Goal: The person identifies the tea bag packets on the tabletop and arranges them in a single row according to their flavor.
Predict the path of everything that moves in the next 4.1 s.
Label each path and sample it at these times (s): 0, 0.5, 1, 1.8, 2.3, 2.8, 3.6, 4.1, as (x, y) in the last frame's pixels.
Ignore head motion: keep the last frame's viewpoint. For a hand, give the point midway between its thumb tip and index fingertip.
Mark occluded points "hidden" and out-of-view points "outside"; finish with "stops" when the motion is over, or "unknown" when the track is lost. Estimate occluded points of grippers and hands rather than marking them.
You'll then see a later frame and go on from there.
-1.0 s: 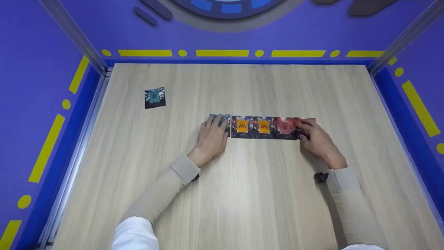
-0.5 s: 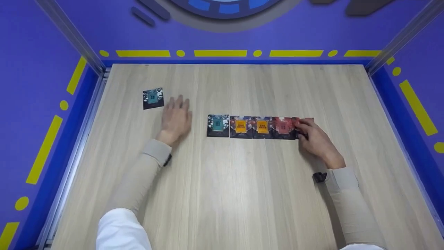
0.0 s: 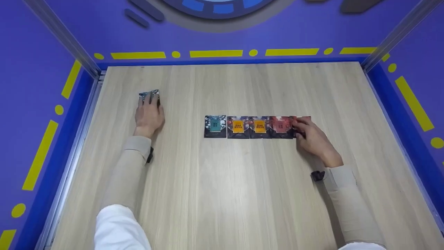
teal and black tea bag packet: (149, 100) (149, 99) (152, 103) (158, 109) (164, 114) (174, 119) (187, 124) (193, 127)
left hand: (163, 103) (160, 103) (163, 105) (170, 112) (176, 117) (184, 122) (197, 128) (203, 130)

